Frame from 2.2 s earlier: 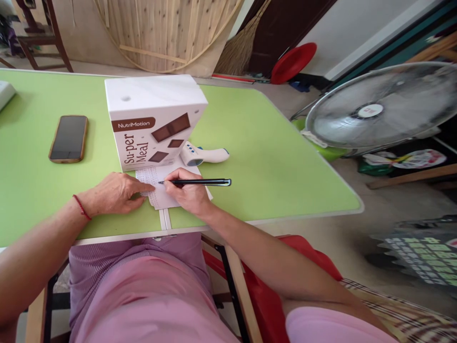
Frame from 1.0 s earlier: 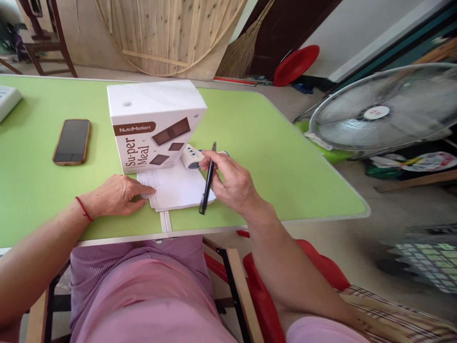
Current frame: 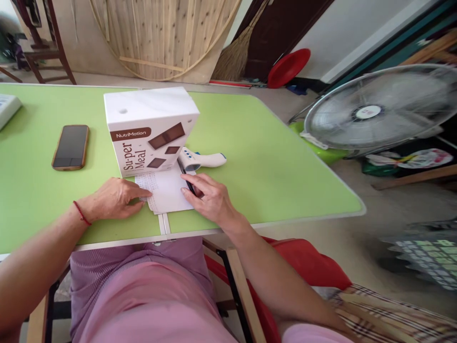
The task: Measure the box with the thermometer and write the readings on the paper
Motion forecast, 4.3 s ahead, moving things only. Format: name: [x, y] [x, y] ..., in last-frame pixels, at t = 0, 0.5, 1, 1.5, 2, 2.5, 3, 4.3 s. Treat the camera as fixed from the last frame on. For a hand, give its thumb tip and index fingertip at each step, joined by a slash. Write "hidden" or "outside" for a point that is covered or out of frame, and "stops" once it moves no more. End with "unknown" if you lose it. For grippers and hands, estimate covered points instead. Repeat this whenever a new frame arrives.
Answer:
white Super Meal box: [150, 131] [150, 131] [148, 132] [157, 143] stops
black pen: [187, 178] [182, 179] [183, 180] [191, 188] [187, 191] [187, 191] hidden hidden
white and blue infrared thermometer: [201, 160] [201, 160] [201, 160] [201, 160] [202, 161] [227, 150] [179, 189] [181, 191]
left hand: [143, 200]/[151, 198] [129, 159]/[105, 143] [140, 165]/[124, 142] [146, 169]/[131, 152] [146, 175]/[139, 153] [145, 174]/[140, 154] [145, 173]/[140, 159] [146, 183]/[138, 157]
right hand: [183, 188]/[179, 177] [186, 189]/[179, 184] [186, 186]/[179, 184] [186, 186]/[180, 185] [206, 169]/[199, 161] [210, 174]/[214, 153] [168, 208]/[171, 210] [166, 209]/[170, 211]

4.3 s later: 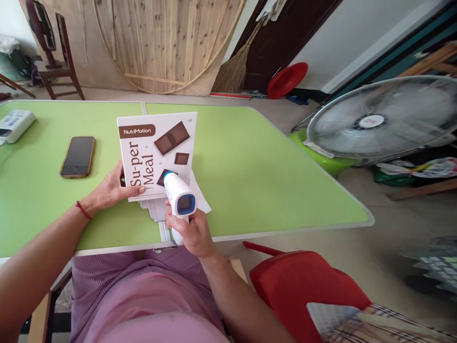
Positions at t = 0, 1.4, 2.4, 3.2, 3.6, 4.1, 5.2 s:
white and blue infrared thermometer: [179, 198] [180, 198] [179, 199] [179, 200] [179, 200] [221, 187] [203, 171]
right hand: [167, 216]/[171, 218] [167, 217]/[171, 219] [166, 216]/[171, 221] [167, 217]/[171, 221] [166, 218]/[170, 221] [213, 193]/[198, 192] [182, 191]/[182, 190]

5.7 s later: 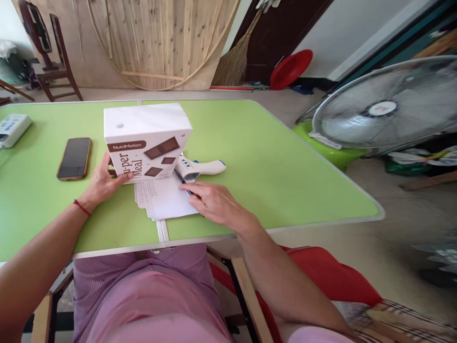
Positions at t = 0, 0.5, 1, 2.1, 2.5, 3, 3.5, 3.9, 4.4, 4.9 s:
black pen: [184, 184] [207, 211] [187, 197] [188, 201] [188, 201] [189, 201] [189, 201] [189, 201] [194, 199] [193, 199]
left hand: [135, 173]/[123, 156] [146, 200]/[146, 198] [146, 207]/[151, 203] stops
right hand: [191, 195]/[177, 188] [197, 224]/[197, 204] [165, 195]/[161, 192] [162, 200]/[168, 202] [162, 201]/[169, 203] [163, 199]/[169, 201] [165, 200]/[169, 202] [166, 199]/[170, 202] [169, 197]/[172, 200] [169, 198]/[173, 202]

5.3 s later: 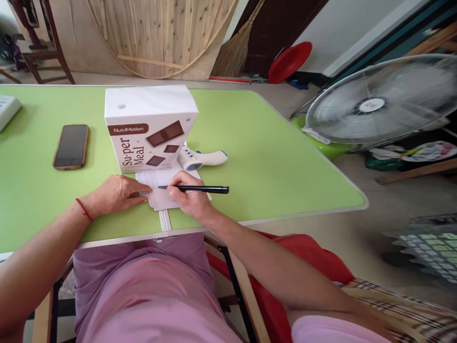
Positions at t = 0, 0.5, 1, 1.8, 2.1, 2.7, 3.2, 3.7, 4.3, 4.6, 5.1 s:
white Super Meal box: [149, 129] [149, 129] [149, 129] [145, 132] [145, 137] [153, 147] [153, 146] [153, 139] stops
black pen: [193, 189] [192, 189] [212, 196] [190, 186] [190, 186] [194, 191] stops
white and blue infrared thermometer: [201, 158] [201, 158] [201, 158] [201, 158] [201, 158] [198, 157] [232, 168] [180, 189] stops
left hand: [144, 198]/[150, 192] [144, 198]/[150, 192] [140, 181]/[139, 185] [137, 164]/[120, 141] [138, 165]/[120, 147] [141, 172]/[132, 155] [142, 172]/[135, 155] [144, 171]/[137, 158] [142, 169]/[135, 158] stops
right hand: [168, 188]/[171, 190] [168, 188]/[171, 190] [184, 180]/[181, 181] [182, 190]/[184, 192] [179, 182]/[181, 187] [202, 168]/[191, 153] [201, 187]/[207, 179] [163, 205]/[167, 204] [160, 204]/[162, 202] stops

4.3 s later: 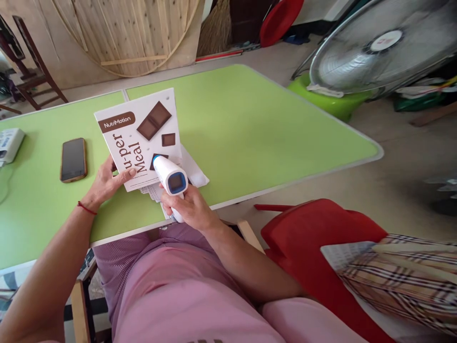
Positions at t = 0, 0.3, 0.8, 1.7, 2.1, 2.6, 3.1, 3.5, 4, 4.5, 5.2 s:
white Super Meal box: [141, 138] [140, 138] [139, 140] [139, 141] [139, 142] [139, 143] [122, 131] stops
black pen: [184, 179] [184, 179] [184, 179] [184, 179] [184, 179] [184, 179] [184, 179] [181, 169] [179, 181] [180, 175] [176, 179]
white and blue infrared thermometer: [171, 180] [171, 180] [171, 180] [171, 180] [205, 148] [190, 151] stops
left hand: [137, 169]/[132, 161] [138, 170]/[131, 162] [137, 171]/[130, 161] [139, 175]/[130, 157] [139, 174]/[130, 153] [139, 174]/[128, 153] [131, 167]/[113, 149] [128, 164]/[97, 141] [145, 189]/[151, 189] [146, 194]/[157, 193] [144, 192]/[156, 190]
right hand: [159, 197]/[162, 195] [159, 196]/[163, 196] [158, 197]/[161, 196] [158, 199]/[161, 198] [192, 168]/[193, 169] [194, 156]/[184, 151] [179, 168]/[179, 167] [181, 172]/[168, 164] [181, 170]/[168, 172] [164, 181]/[166, 182] [161, 184]/[163, 184]

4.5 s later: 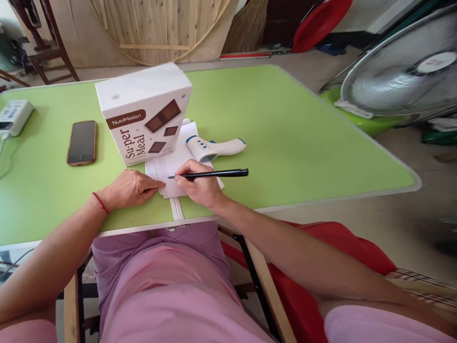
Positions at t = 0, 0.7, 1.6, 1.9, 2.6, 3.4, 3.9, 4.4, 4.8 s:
right hand: [175, 178]/[177, 179] [171, 180]/[173, 181] [172, 180]/[175, 181] [174, 179]/[176, 181] [174, 178]/[177, 180] [176, 178]/[178, 180] [175, 177]/[177, 179] [175, 177]/[177, 179] [182, 170]/[179, 171]

